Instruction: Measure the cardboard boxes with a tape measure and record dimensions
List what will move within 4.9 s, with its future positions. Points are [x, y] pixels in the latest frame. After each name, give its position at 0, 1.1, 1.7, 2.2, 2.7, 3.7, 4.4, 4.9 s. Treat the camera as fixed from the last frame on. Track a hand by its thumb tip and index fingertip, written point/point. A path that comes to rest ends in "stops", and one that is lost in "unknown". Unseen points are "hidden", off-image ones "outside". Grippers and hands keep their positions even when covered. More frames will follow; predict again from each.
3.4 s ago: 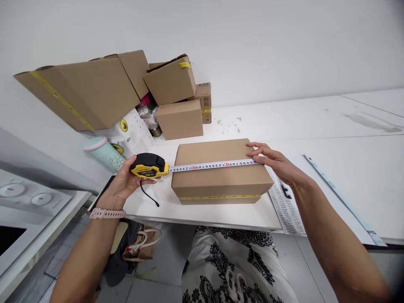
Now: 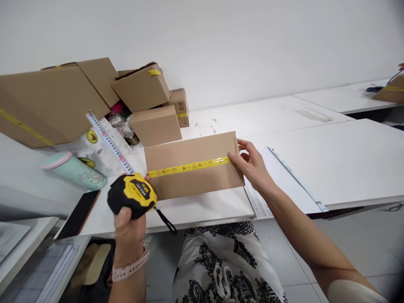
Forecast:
yellow and black tape measure: [132, 196] [223, 192] [231, 200] [232, 202] [202, 189] [169, 144] [173, 143] [173, 143]
cardboard box with yellow tape stripe: [193, 166] [188, 153] stops
black and clear pen: [251, 177] [251, 177] [251, 177] [251, 177] [251, 177] [288, 142] [282, 146] [277, 145]
left hand: [128, 206]/[127, 184] [229, 188]/[220, 174] [236, 197]/[227, 178] [239, 202]/[229, 181] [216, 205]/[192, 157] [212, 146]/[220, 124] [266, 192]/[263, 177] [267, 193]/[262, 176]
right hand: [231, 152]/[232, 142] [201, 121]/[196, 121] unknown

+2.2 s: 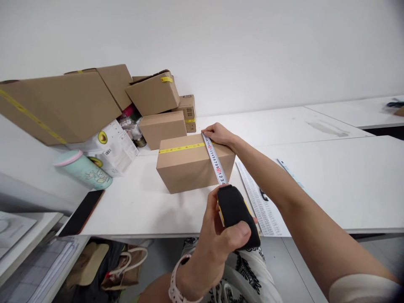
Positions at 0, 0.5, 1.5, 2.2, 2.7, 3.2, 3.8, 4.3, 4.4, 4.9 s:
yellow and black tape measure: [237, 216] [206, 198] [178, 149] [183, 148] stops
black and clear pen: [263, 194] [263, 194] [303, 158] [294, 161] [289, 161] [290, 162] stops
left hand: [248, 223]/[236, 195] [221, 221]/[199, 166] [220, 156]/[230, 134] [274, 207]/[271, 190] stops
right hand: [204, 134]/[202, 138] [247, 112]/[241, 110] [281, 166]/[273, 161] [266, 168]/[268, 171] [268, 173]/[273, 175] stops

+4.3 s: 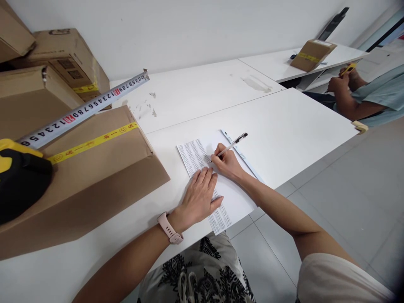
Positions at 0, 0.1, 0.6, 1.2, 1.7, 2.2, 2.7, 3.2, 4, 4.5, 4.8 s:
yellow and black tape measure: [22, 179] [22, 179] [22, 179] [22, 179] [22, 179] [22, 179] [22, 179] [22, 179] [22, 179] [2, 179] [20, 166]
black and clear pen: [230, 146] [230, 147] [230, 147] [230, 146] [230, 146] [231, 145] [231, 145] [232, 145] [214, 165] [208, 158] [208, 158]
right hand: [212, 157]/[218, 158] [212, 157]/[218, 158] [212, 157]/[218, 157] [213, 156]/[218, 157] [213, 156]/[219, 157] [213, 156]/[219, 157] [214, 155]/[219, 156] [215, 155]/[220, 156] [214, 153]/[204, 149] [213, 149]/[204, 143] [209, 150]/[204, 146]

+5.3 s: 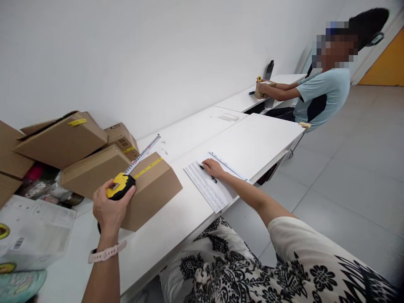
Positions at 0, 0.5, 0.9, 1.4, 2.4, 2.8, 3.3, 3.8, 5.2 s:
yellow and black tape measure: [120, 186] [100, 200] [76, 212] [74, 216] [73, 219] [73, 219] [73, 220] [83, 232] [177, 220]
left hand: [133, 185]/[115, 180] [105, 201]/[79, 192] [73, 210]/[58, 200] [66, 210]/[60, 207] [61, 214]/[66, 209] [61, 215]/[67, 209] [61, 214]/[68, 209] [66, 240]/[77, 218] [166, 214]/[171, 210]
right hand: [204, 164]/[201, 165] [187, 147]/[182, 146] [176, 157]/[173, 152] [166, 161]/[162, 155] [161, 169]/[155, 166] [162, 169]/[156, 161] [163, 169]/[157, 158] [153, 147]/[150, 137] [142, 163]/[142, 165]

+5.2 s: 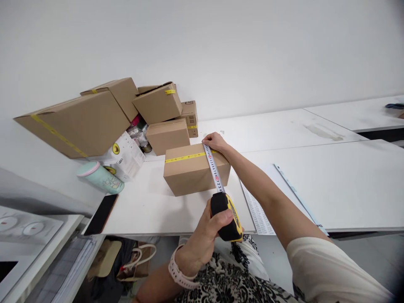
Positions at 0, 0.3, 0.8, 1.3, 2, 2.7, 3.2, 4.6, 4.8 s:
yellow and black tape measure: [225, 215] [227, 215] [228, 216] [159, 207] [165, 190] [166, 218] [169, 245] [184, 269] [175, 265]
cardboard box with yellow tape stripe: [196, 169] [196, 169] [196, 169] [196, 169] [197, 168] [200, 175] [193, 187] [189, 187] [189, 187]
left hand: [234, 211]/[229, 205] [235, 209]/[230, 205] [236, 211]/[232, 205] [166, 214]/[149, 190] [168, 195]/[159, 176] [169, 228]/[161, 200] [171, 266]/[165, 214] [176, 270]/[189, 234] [174, 283]/[183, 229]
right hand: [204, 143]/[203, 145] [204, 143]/[203, 144] [203, 143]/[203, 145] [239, 156]/[236, 156] [226, 154]/[225, 148] [234, 188]/[239, 172] [225, 209]/[230, 196] [197, 160]/[202, 164] [200, 148]/[203, 154]

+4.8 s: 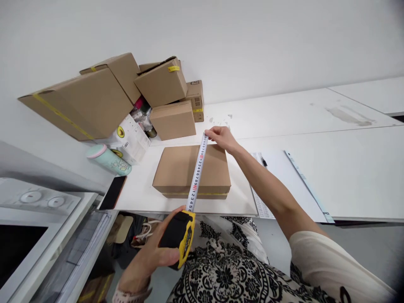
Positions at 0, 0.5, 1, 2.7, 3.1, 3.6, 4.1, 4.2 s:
yellow and black tape measure: [178, 239] [142, 186] [184, 231] [150, 225] [146, 202] [140, 194] [206, 226] [215, 231]
left hand: [176, 254]/[186, 209] [129, 181]/[144, 176] [174, 235]/[193, 203] [154, 242]/[148, 205] [136, 203]/[143, 190] [133, 201]/[140, 173] [207, 225]/[212, 203] [217, 235]/[217, 206]
right hand: [204, 131]/[208, 137] [236, 154]/[233, 152] [205, 140]/[206, 142] [244, 146]/[239, 143] [228, 193]/[223, 176] [231, 154]/[233, 141] [206, 131]/[207, 136] [204, 134]/[207, 140]

